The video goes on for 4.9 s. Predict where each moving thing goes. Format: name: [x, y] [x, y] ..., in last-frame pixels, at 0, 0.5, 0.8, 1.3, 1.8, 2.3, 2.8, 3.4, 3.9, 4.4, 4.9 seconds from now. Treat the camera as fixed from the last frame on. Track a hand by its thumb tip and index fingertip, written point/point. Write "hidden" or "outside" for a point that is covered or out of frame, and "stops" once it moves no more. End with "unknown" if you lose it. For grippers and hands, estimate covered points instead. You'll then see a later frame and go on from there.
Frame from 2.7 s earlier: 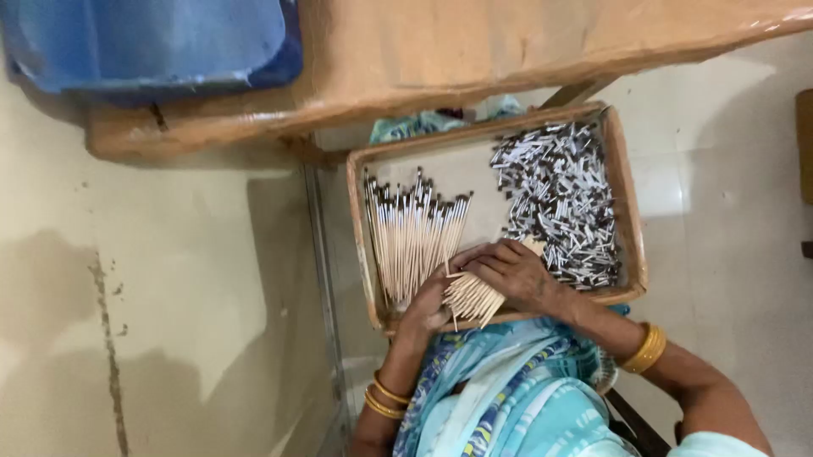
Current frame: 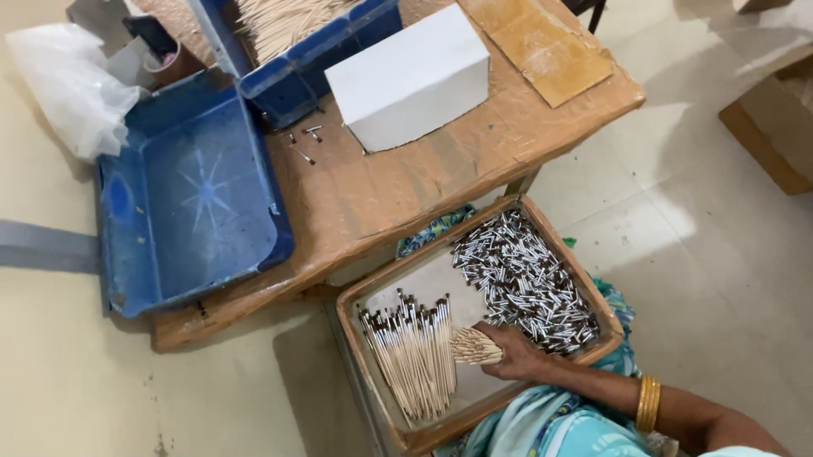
bundle of wooden brush handles: [475, 345] [478, 325] [478, 328] [440, 185] [403, 160] [404, 161] [403, 161] [411, 214] [482, 126] [463, 107] [421, 37]
white cardboard box: [409, 79] [409, 79] [409, 79] [409, 79] [409, 79] [409, 79] [409, 79] [409, 79] [409, 79] [393, 74] [246, 58]
right hand: [483, 365]/[470, 334] [475, 348]/[470, 328] [468, 344]/[463, 320] [419, 227]/[408, 205] [420, 207]/[390, 173] [419, 199]/[393, 177] [406, 190]/[387, 172] [418, 274]/[402, 252] [446, 138]/[457, 132] [445, 92]/[459, 91] [410, 14]/[424, 11]

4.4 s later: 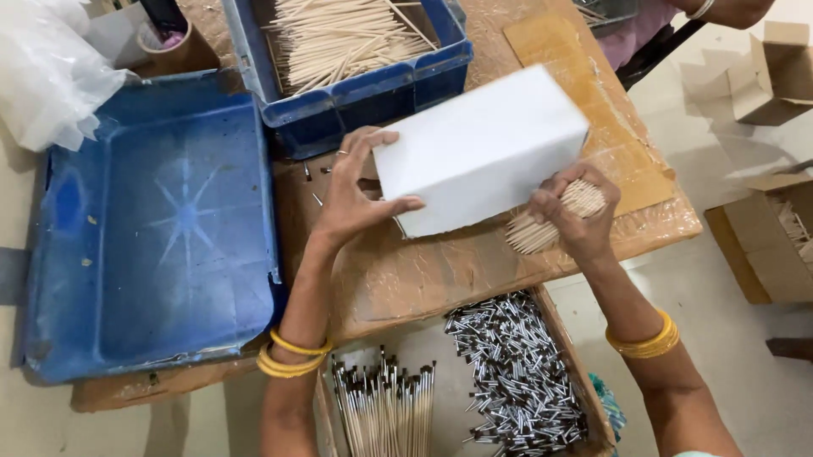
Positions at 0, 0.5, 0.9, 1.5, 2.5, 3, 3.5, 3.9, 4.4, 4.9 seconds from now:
bundle of wooden brush handles: [555, 215] [537, 129] [468, 127] [469, 126] [534, 105] [670, 110] [635, 113] [647, 75] [662, 102] [619, 317]
white cardboard box: [478, 150] [292, 76] [229, 79] [256, 82] [413, 99] [446, 136] [444, 151] stops
left hand: [420, 209]/[391, 137] [240, 149]/[276, 114] [203, 155]/[236, 116] [245, 169]/[215, 143] [309, 128]/[323, 117] [386, 166]/[370, 121] [559, 263]/[572, 194] [604, 248]/[619, 187] [609, 241]/[628, 201] [581, 355]/[595, 343]
right hand: [538, 190]/[554, 194] [532, 98]/[549, 99] [443, 113]/[459, 113] [438, 123]/[455, 121] [568, 37]/[569, 63] [672, 72]/[682, 73] [616, 83]/[635, 89] [640, 47]/[651, 60] [650, 69]/[661, 73] [613, 295]/[601, 297]

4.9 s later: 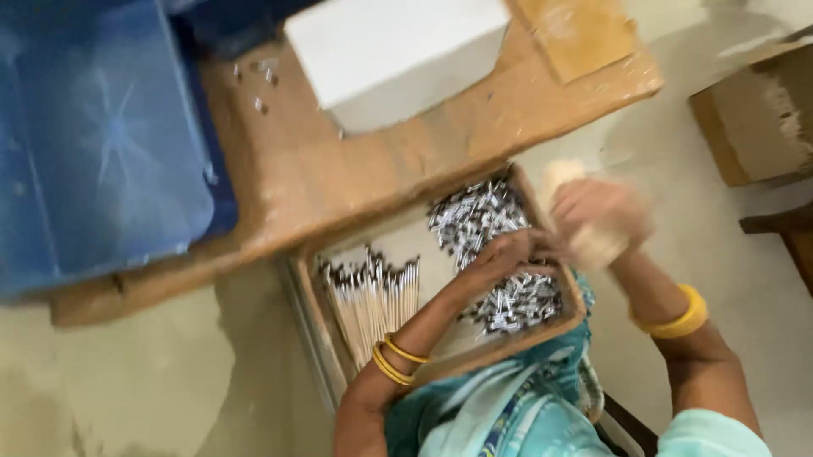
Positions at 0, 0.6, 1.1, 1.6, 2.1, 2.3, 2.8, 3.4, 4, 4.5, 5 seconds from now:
bundle of wooden brush handles: [584, 216] [405, 308] [404, 317] [383, 315] [389, 320] [391, 322] [385, 331] [395, 325] [388, 323] [391, 322] [383, 329]
metal brush head: hidden hidden hidden hidden hidden hidden hidden [423, 278] [431, 282] [435, 294] hidden
left hand: [533, 247]/[550, 237] [420, 317]/[411, 299] [426, 335]/[385, 329] [407, 321]/[408, 313] [413, 327]/[415, 319] [415, 329]/[417, 321] [411, 340]/[401, 331] [416, 333]/[416, 322] [414, 332]/[414, 323] [417, 331]/[416, 325] [408, 340]/[397, 332]
right hand: [579, 196]/[566, 199] [443, 237]/[428, 224] [450, 242]/[443, 236] [440, 229]/[442, 225] [441, 258]/[437, 263] [440, 264]/[440, 270] [425, 268]/[408, 257] [427, 266]/[425, 269] [437, 266]/[432, 273] [439, 279]/[441, 283] [429, 246]/[421, 235]

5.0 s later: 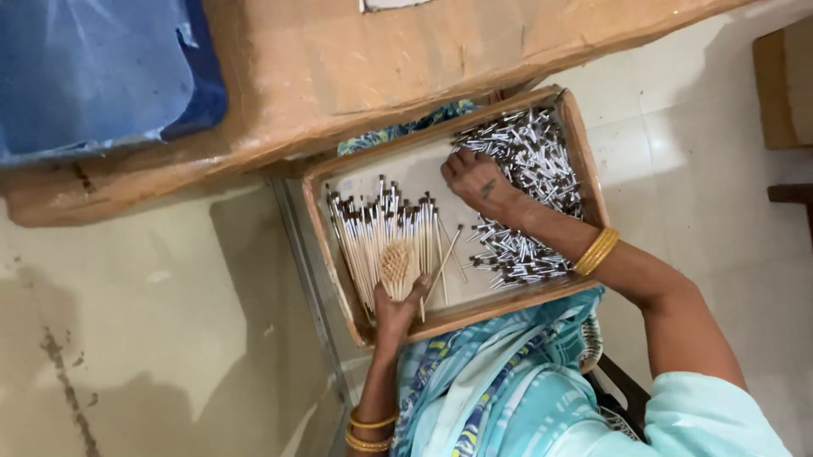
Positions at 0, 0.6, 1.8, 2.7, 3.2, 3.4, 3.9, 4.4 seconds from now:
bundle of wooden brush handles: [399, 265] [413, 247] [401, 258] [448, 278] [402, 268] [403, 263] [445, 284] [395, 276]
metal brush head: hidden hidden hidden hidden hidden [455, 207] [459, 235] hidden
left hand: [425, 279]/[413, 269] [437, 257]/[439, 247] [428, 273]/[421, 260] [452, 276]/[438, 261] [427, 279]/[411, 269] [432, 271]/[428, 258] [452, 284]/[437, 266] [424, 284]/[414, 275]
right hand: [462, 180]/[454, 166] [477, 195]/[472, 197] [471, 157]/[463, 145] [462, 213]/[461, 220] [458, 178]/[451, 171] [461, 193]/[459, 198] [463, 218]/[462, 225] [460, 184]/[451, 173]

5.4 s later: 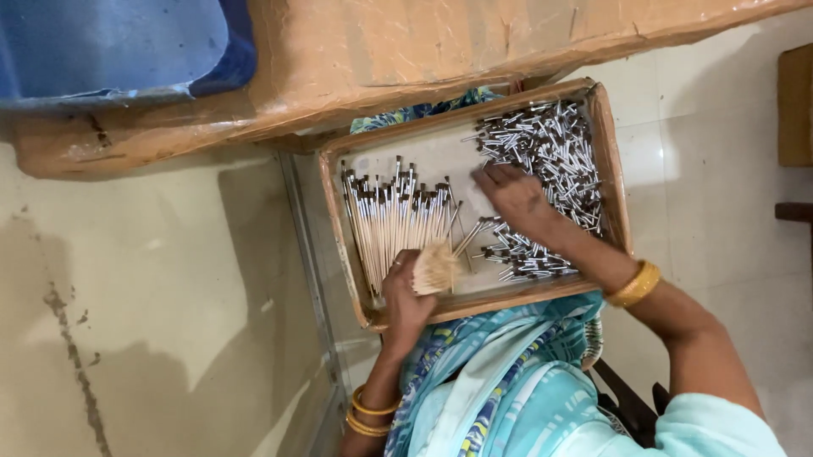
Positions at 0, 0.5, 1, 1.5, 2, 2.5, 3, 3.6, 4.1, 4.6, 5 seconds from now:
bundle of wooden brush handles: [433, 269] [414, 249] [422, 249] [421, 254] [410, 267] [416, 248] [421, 249] [417, 265] [418, 249] [428, 252] [432, 270]
metal brush head: hidden [483, 167] [482, 209] [480, 222] hidden hidden hidden hidden hidden hidden hidden
metal brush head: hidden hidden hidden hidden hidden [473, 203] [481, 221] hidden hidden hidden hidden
metal brush head: hidden hidden hidden hidden hidden hidden hidden hidden [483, 204] [481, 221] hidden
left hand: [442, 281]/[433, 259] [440, 263]/[433, 244] [453, 256]/[448, 244] [453, 266]/[450, 257] [434, 274]/[428, 261] [446, 257]/[445, 250] [450, 261]/[452, 254] [436, 276]/[428, 262] [446, 260]/[448, 255] [459, 258]/[455, 252] [444, 275]/[434, 256]
right hand: [486, 195]/[478, 187] [480, 179]/[479, 170] [490, 200]/[490, 203] [481, 217]/[484, 217] [484, 146]/[479, 130] [481, 190]/[477, 193] [488, 207]/[489, 212] [498, 159]/[493, 146] [488, 181]/[485, 180] [486, 210]/[488, 214] [494, 155]/[485, 141]

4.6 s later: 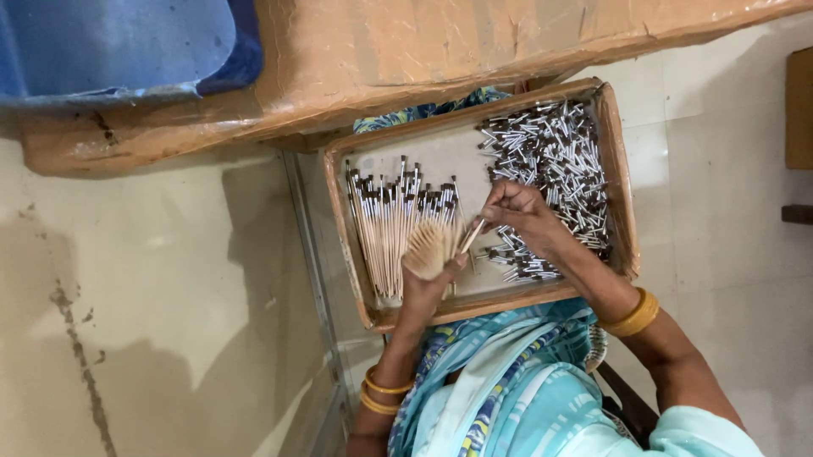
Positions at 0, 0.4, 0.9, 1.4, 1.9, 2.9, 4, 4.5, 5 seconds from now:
bundle of wooden brush handles: [429, 251] [433, 269] [412, 248] [421, 250] [430, 272] [430, 257] [422, 249] [455, 269] [409, 259]
metal brush head: hidden hidden [478, 168] [477, 220] hidden hidden hidden hidden hidden
left hand: [460, 258]/[456, 252] [445, 275]/[435, 255] [441, 259]/[433, 243] [450, 257]/[452, 251] [439, 280]/[422, 258] [450, 265]/[446, 252] [451, 256]/[449, 250] [459, 271]/[448, 253] [436, 265]/[427, 248]
right hand: [488, 209]/[489, 213] [496, 155]/[487, 140] [482, 173]/[479, 168] [484, 205]/[482, 209] [481, 166]/[479, 150] [479, 214]/[481, 218] [493, 195]/[490, 199] [473, 202]/[471, 213] [471, 174]/[475, 170]

